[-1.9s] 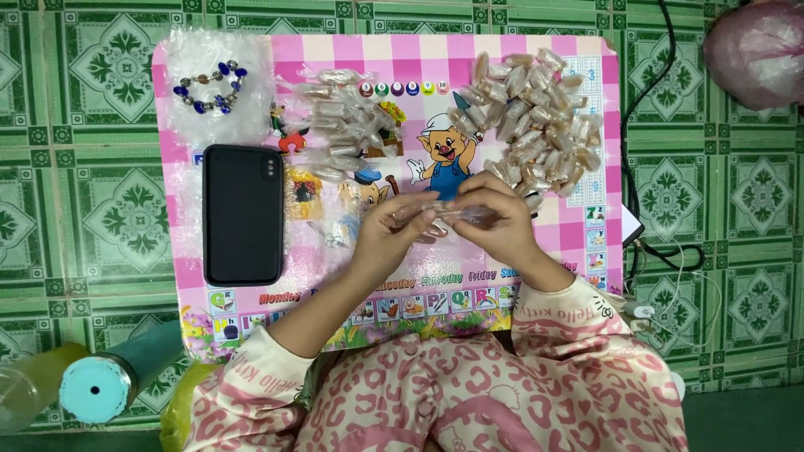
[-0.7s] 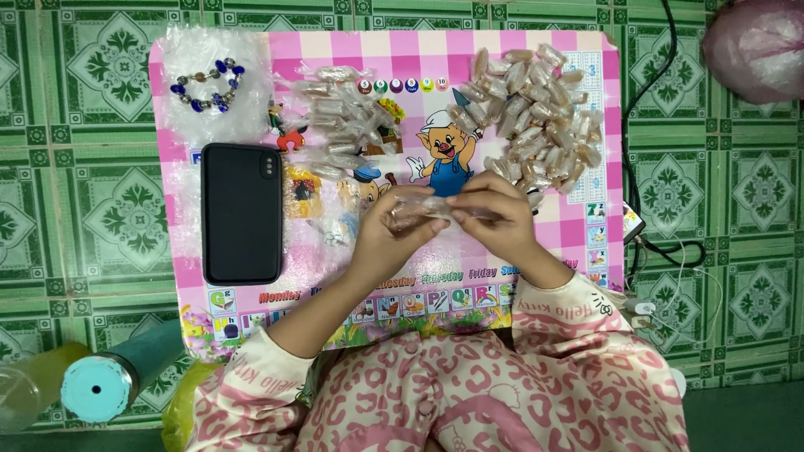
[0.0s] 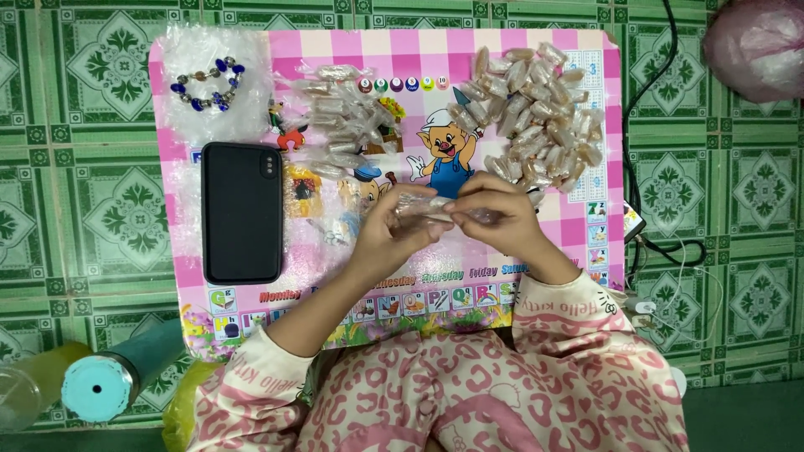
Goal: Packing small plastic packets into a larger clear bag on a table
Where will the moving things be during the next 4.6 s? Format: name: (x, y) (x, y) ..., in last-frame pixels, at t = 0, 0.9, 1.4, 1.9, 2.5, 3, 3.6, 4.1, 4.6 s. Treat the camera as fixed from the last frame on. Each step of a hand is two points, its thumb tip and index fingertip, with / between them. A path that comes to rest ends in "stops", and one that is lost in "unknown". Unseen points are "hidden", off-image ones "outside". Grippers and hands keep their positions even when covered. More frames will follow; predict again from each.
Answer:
left hand: (441, 227)/(434, 191) (434, 231)/(436, 211) (427, 233)/(431, 212) (417, 211)/(430, 191) (429, 209)/(424, 171) (431, 210)/(430, 196) (430, 221)/(431, 199) (428, 221)/(432, 196) (428, 217)/(427, 194)
right hand: (452, 215)/(450, 209) (458, 225)/(450, 209) (460, 224)/(451, 215) (460, 211)/(450, 200) (453, 207)/(445, 205) (453, 208)/(442, 206) (453, 216)/(450, 199) (453, 218)/(447, 206) (460, 208)/(447, 183)

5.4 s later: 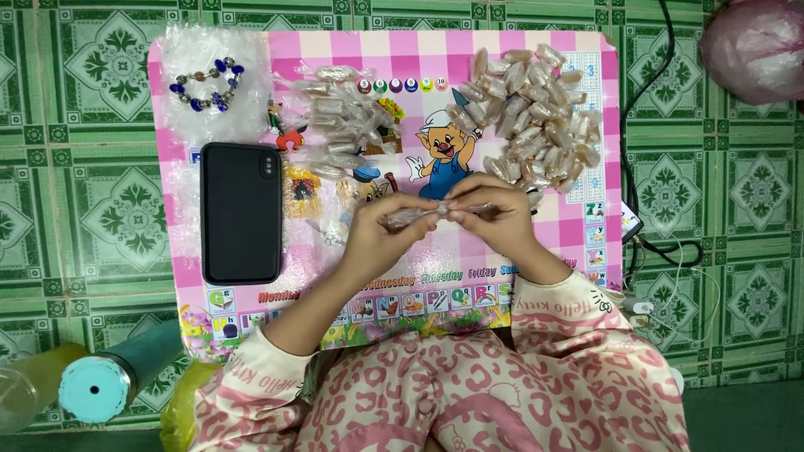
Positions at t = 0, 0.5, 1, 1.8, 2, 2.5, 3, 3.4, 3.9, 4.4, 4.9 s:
small packet in clear plastic wrap: (440, 211) (434, 206) (437, 219) (432, 212) (438, 205) (424, 207) (416, 201) (396, 192) (404, 206) (399, 194) (399, 211)
left hand: (436, 225)/(433, 207) (419, 209)/(419, 206) (428, 221)/(427, 214) (431, 221)/(436, 198) (427, 219)/(446, 210) (431, 230)/(429, 190) (415, 209)/(428, 217) (392, 195)/(391, 182) (406, 223)/(406, 200) (407, 203)/(422, 187) (415, 222)/(437, 214)
right hand: (448, 213)/(449, 208) (502, 225)/(480, 178) (447, 226)/(449, 209) (453, 209)/(455, 205) (450, 195)/(455, 207) (449, 197)/(446, 205) (434, 190)/(431, 209) (429, 195)/(422, 201) (434, 191)/(434, 217) (419, 219)/(423, 221) (431, 212)/(425, 233)

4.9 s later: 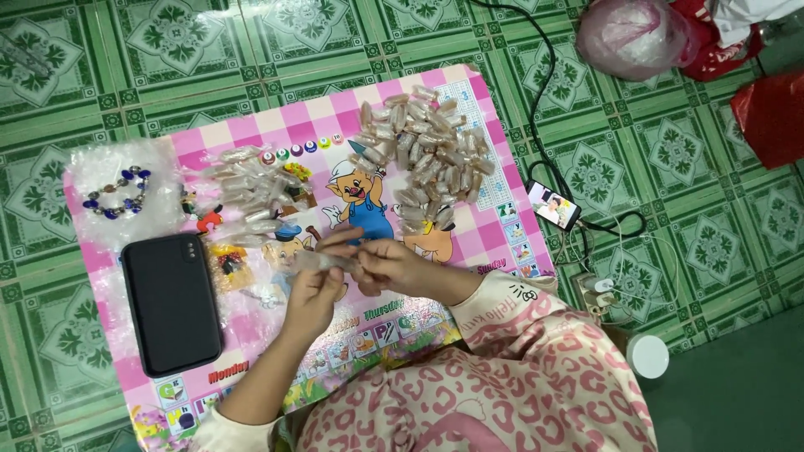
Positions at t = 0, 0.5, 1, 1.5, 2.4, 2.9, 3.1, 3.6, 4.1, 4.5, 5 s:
small packet in clear plastic wrap: (327, 261) (276, 235) (361, 250) (365, 257) (370, 278) (363, 265) (363, 262) (367, 263) (369, 258) (256, 222) (292, 179)
left hand: (336, 268)/(359, 255) (287, 248)/(309, 239) (354, 256)/(345, 245) (357, 268)/(360, 283) (363, 282)/(351, 311) (371, 273)/(365, 261) (359, 267)/(359, 295) (374, 270)/(374, 251) (366, 277)/(377, 271) (264, 236)/(257, 219) (261, 222)/(242, 191)
right hand: (360, 255)/(360, 275) (362, 271)/(361, 286) (377, 244)/(366, 256) (367, 276)/(372, 258) (369, 301)/(383, 284) (370, 239)/(393, 260) (367, 270)/(383, 272) (371, 237)/(396, 256) (374, 262)/(384, 257) (405, 233)/(388, 229) (391, 235)/(376, 234)

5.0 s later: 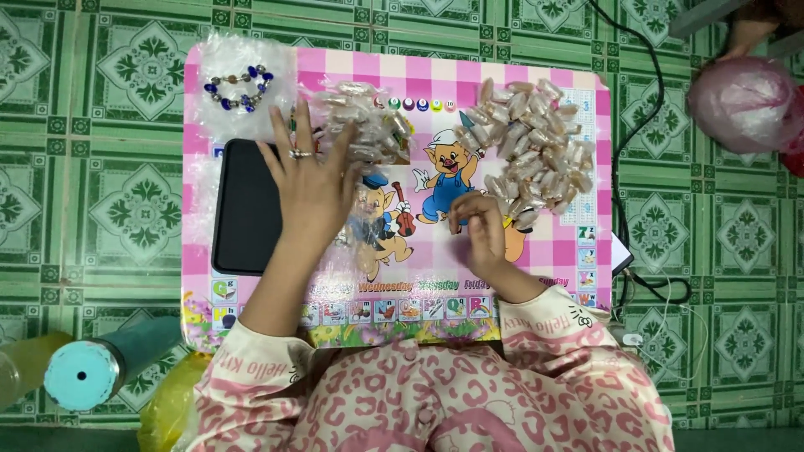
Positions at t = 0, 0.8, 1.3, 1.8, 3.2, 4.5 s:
clear plastic wrapper: hidden (373, 168) (378, 183) (438, 210) (451, 208) (437, 217)
small beige packet: hidden hidden hidden hidden (460, 226) (436, 216)
left hand: (357, 162)/(353, 125) (365, 160)/(360, 162) (355, 187)/(366, 193) (409, 202)/(420, 216) (403, 203)/(418, 196) (431, 222)/(413, 196)
right hand: (478, 215)/(461, 210) (476, 212)/(456, 211) (457, 214)/(444, 217) (503, 157)/(511, 138) (443, 227)/(462, 212) (445, 241)/(446, 232)

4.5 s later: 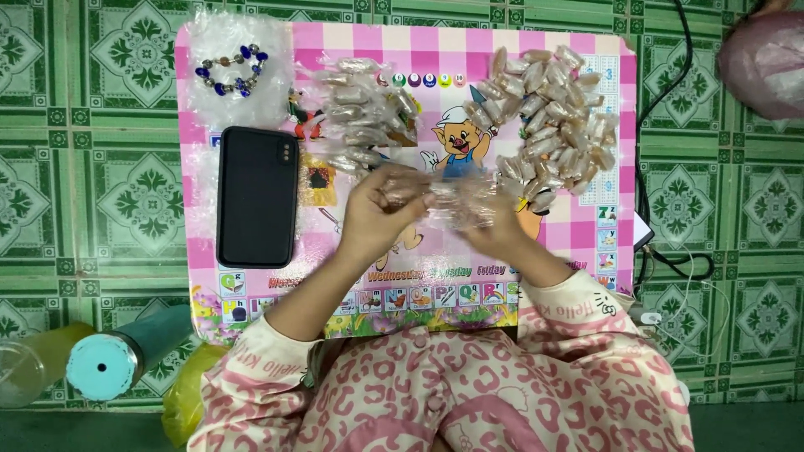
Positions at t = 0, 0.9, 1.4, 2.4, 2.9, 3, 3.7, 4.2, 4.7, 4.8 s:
left hand: (440, 203)/(420, 175) (447, 210)/(443, 194) (447, 221)/(442, 196) (437, 219)/(444, 196) (429, 216)/(441, 199) (429, 213)/(441, 199) (435, 215)/(436, 199) (430, 203)/(426, 188) (439, 218)/(438, 202) (441, 217)/(439, 203)
right hand: (454, 222)/(455, 212) (463, 210)/(463, 198) (464, 219)/(459, 219) (469, 212)/(465, 194) (478, 211)/(468, 203) (478, 208)/(467, 202) (468, 203)/(458, 197) (561, 155)/(553, 145) (459, 204)/(457, 197) (459, 206)/(459, 199)

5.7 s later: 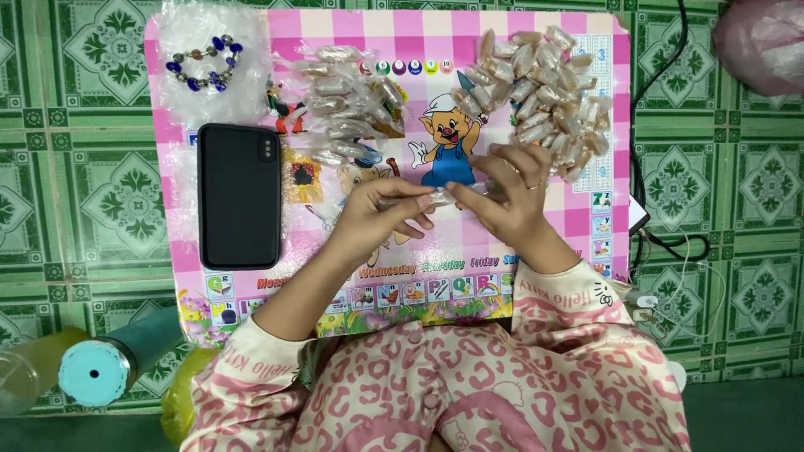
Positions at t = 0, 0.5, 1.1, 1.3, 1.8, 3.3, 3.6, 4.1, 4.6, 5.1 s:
clear plastic wrapper: (442, 197) (447, 198) (444, 211) (434, 202) (425, 187) (444, 206) (455, 218) (450, 210) (454, 233) (457, 213)
small beige packet: (442, 197) (448, 197) (445, 211) (436, 202) (431, 194) (444, 206) (455, 218) (450, 210) (455, 236) (458, 216)
left hand: (425, 202)/(430, 191) (432, 204)/(447, 206) (431, 218)/(440, 206) (430, 218)/(435, 200) (428, 204)/(404, 151) (450, 216)/(447, 196) (436, 215)/(448, 236) (460, 222)/(444, 209) (450, 226)/(431, 258) (451, 225)/(445, 244)
right hand: (451, 202)/(447, 182) (461, 182)/(462, 207) (453, 203)/(452, 194) (450, 203)/(454, 194) (448, 202)/(441, 210) (465, 185)/(468, 210) (456, 246)/(466, 223) (463, 187)/(476, 215) (454, 259)/(470, 240) (461, 233)/(468, 223)

